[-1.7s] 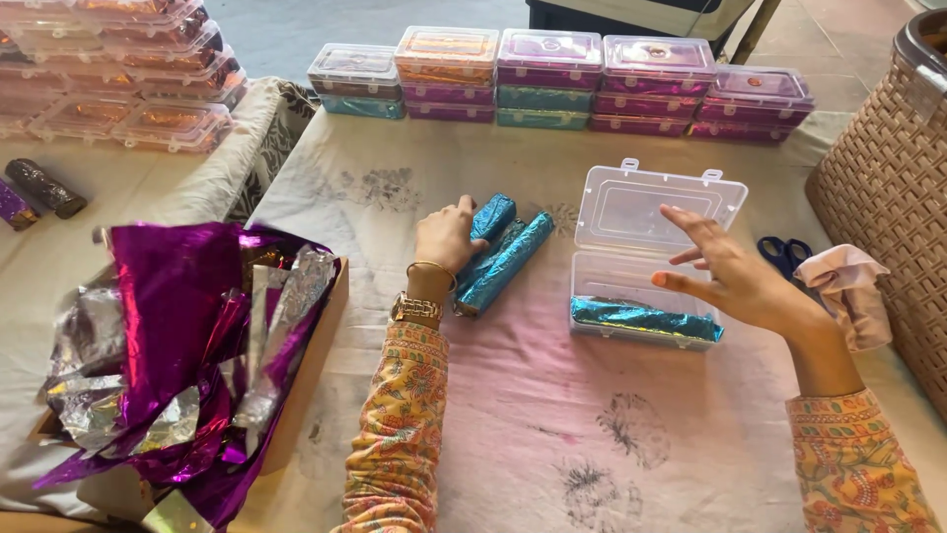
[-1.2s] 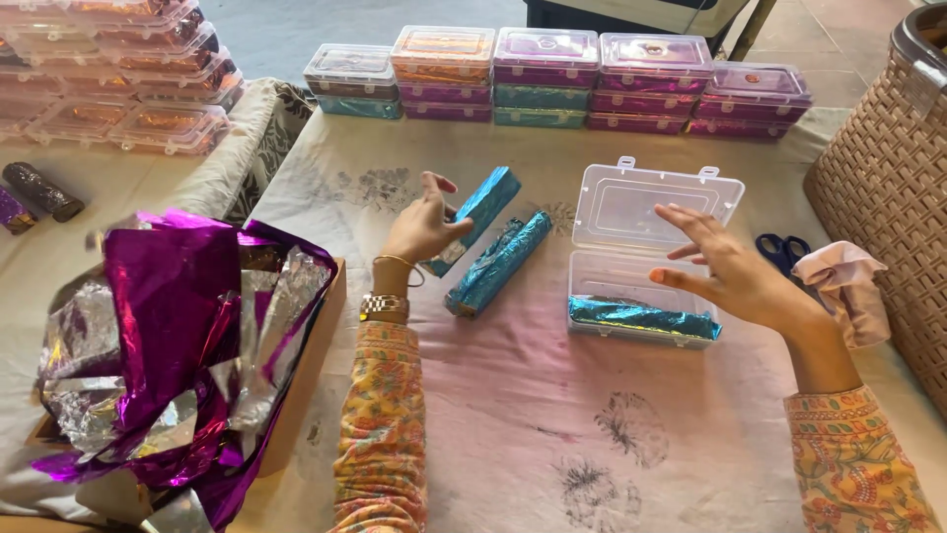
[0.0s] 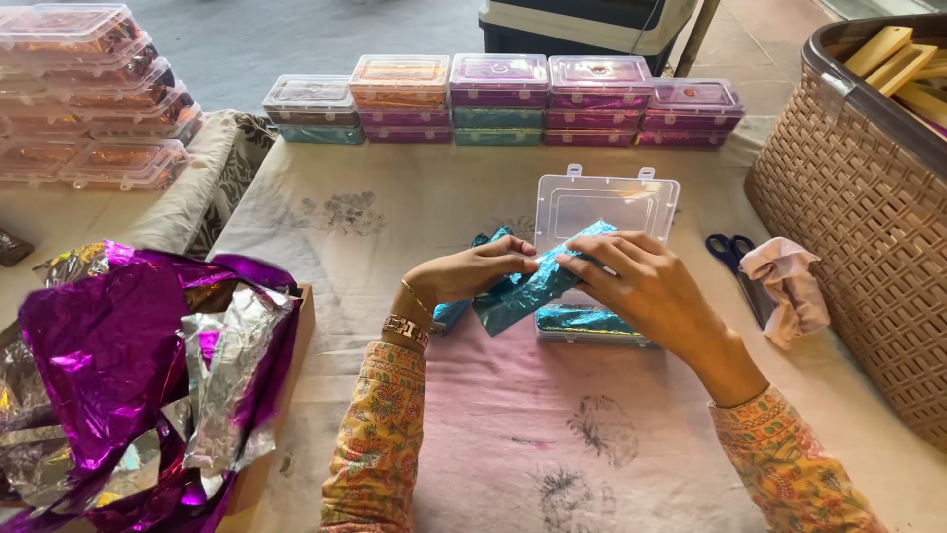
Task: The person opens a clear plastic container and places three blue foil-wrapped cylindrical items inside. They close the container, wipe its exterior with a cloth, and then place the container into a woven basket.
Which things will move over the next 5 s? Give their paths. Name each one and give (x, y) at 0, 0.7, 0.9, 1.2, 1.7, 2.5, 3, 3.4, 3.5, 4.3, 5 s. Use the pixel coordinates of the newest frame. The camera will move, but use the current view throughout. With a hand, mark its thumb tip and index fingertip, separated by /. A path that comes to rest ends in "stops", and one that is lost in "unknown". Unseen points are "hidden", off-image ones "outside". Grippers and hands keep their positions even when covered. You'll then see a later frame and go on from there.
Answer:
blue foil-wrapped roll: (545, 278) (602, 263) (603, 286) (604, 298) stops
blue foil-wrapped roll: (462, 296) (462, 296) (462, 296) (462, 296) (462, 296) (462, 296) (470, 278) (468, 262) (468, 258) (589, 273) (602, 272)
left hand: (528, 259)/(537, 257) (592, 274)/(586, 245) (585, 282)/(577, 278) (592, 292)/(582, 291) (586, 296)/(577, 295) (581, 288)/(580, 289) (490, 280)/(440, 217) (475, 276)/(459, 206) (475, 270)/(462, 208) (582, 286)/(588, 242) (553, 280)/(546, 256)
right hand: (575, 288)/(560, 257) (624, 274)/(615, 240) (623, 282)/(618, 268) (627, 294)/(625, 283) (622, 299)/(619, 293) (620, 303)/(616, 299) (631, 267)/(623, 253) (639, 266)/(630, 252) (639, 265)/(629, 252) (602, 286)/(590, 241) (635, 278)/(631, 259)

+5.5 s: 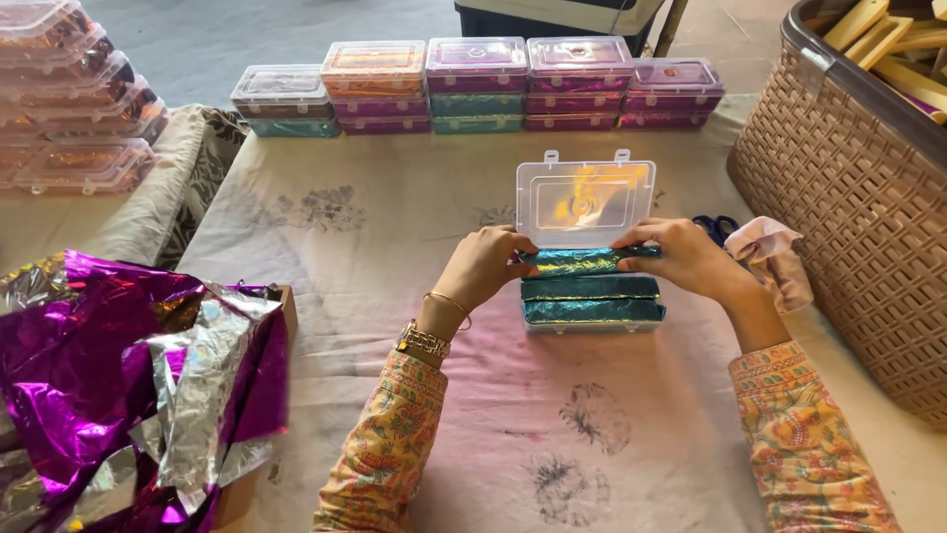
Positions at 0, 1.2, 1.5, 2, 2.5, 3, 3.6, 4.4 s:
left hand: (537, 269)/(533, 253) (533, 274)/(530, 266) (532, 274)/(529, 267) (530, 261)/(527, 255) (526, 267)/(508, 251) (522, 266)/(509, 247) (576, 294)/(567, 234) (547, 312)/(563, 257)
right hand: (622, 270)/(615, 251) (654, 256)/(646, 244) (650, 264)/(643, 254) (651, 264)/(644, 256) (638, 255)/(647, 240) (638, 256)/(637, 239) (656, 252)/(640, 259) (621, 259)/(620, 243)

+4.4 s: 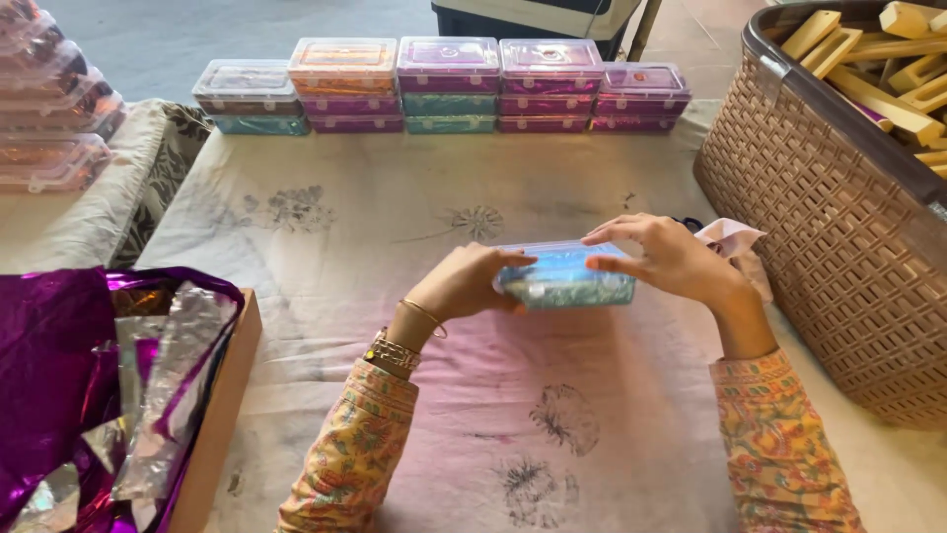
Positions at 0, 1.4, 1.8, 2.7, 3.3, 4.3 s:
clear plastic container with hinged lid: (565, 275) (555, 246) (561, 242) (560, 239) (561, 239) (566, 269)
left hand: (520, 314)/(535, 259) (530, 267)/(540, 218) (526, 263)/(542, 222) (528, 261)/(545, 224) (527, 255)/(542, 219) (539, 279)/(534, 231)
right hand: (592, 261)/(591, 245) (557, 263)/(543, 214) (557, 264)/(544, 217) (555, 265)/(545, 214) (553, 262)/(543, 212) (631, 261)/(626, 223)

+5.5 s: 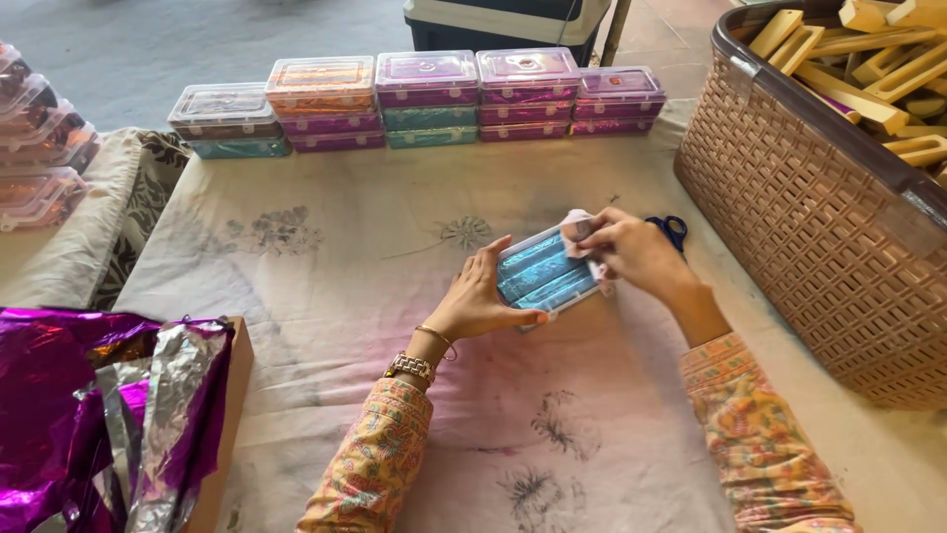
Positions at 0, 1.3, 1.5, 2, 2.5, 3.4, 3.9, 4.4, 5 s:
pale pink cloth: (586, 244) (517, 288) (539, 305) (539, 291) (552, 256) (557, 245) (560, 247) (520, 272) (503, 279)
left hand: (542, 320)/(503, 236) (527, 339)/(495, 236) stops
right hand: (590, 256)/(578, 245) (524, 290)/(507, 281) (545, 305)/(528, 300) (556, 291)/(547, 292) (572, 260)/(551, 247) (556, 256)/(542, 244) (561, 265)/(540, 253) (521, 289)/(501, 270) (516, 289)/(500, 271)

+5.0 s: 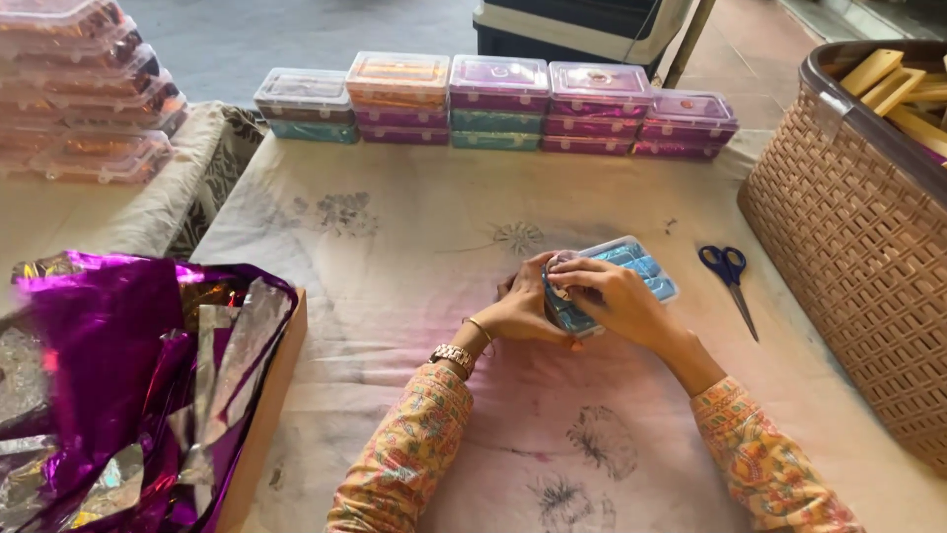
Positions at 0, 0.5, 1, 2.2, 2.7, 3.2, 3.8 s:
blue foil-wrapped roll: hidden hidden hidden (584, 288) (620, 269) (626, 269) (589, 284)
blue foil-wrapped roll: hidden hidden hidden (576, 268) (596, 259) (610, 253) (592, 265)
pale pink cloth: (567, 278) (566, 278) (569, 277) (601, 256) (554, 306) (563, 267) (614, 309)
right hand: (566, 294)/(553, 275) (567, 298)/(552, 278) (568, 297)/(554, 278) (604, 272)/(586, 253) (562, 322)/(544, 308) (571, 294)/(556, 279) (600, 316)/(596, 309)

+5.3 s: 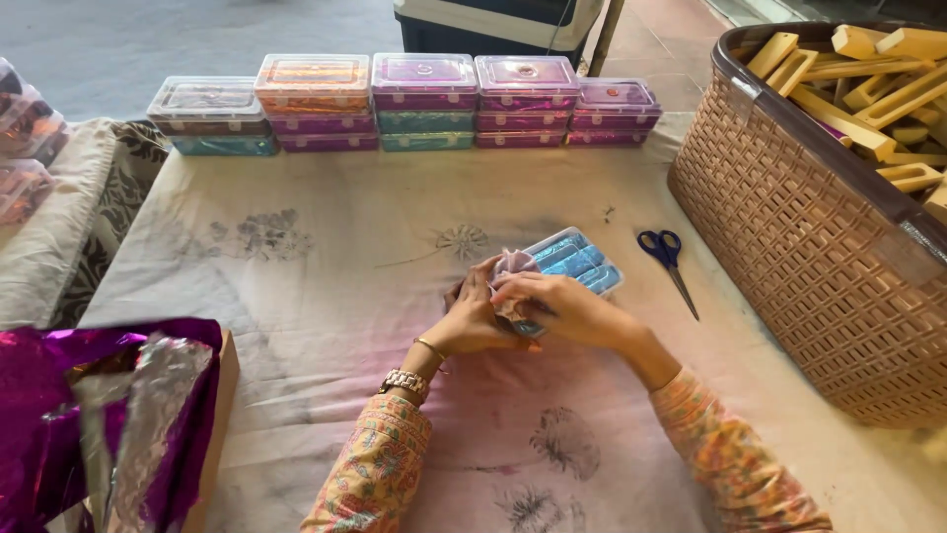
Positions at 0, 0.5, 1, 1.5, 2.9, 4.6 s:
clear plastic container with hinged lid: (558, 277) (529, 277) (535, 279) (546, 278) (625, 38) (639, 75)
blue foil-wrapped roll: (574, 264) (529, 277) (524, 284) (546, 277) hidden hidden
blue foil-wrapped roll: (555, 255) (520, 261) (519, 266) (533, 260) hidden hidden
pale pink cloth: (513, 281) (582, 250) (566, 256) (625, 314) stops
left hand: (529, 350)/(498, 253) (523, 346)/(487, 253) (519, 344)/(487, 254) (533, 339)/(493, 248) (502, 304)/(483, 261) (489, 304)/(471, 264)
right hand: (519, 319)/(497, 304) (573, 277)/(560, 270) (530, 301)/(529, 256) (604, 310)/(594, 236) (637, 57)/(630, 35) outside

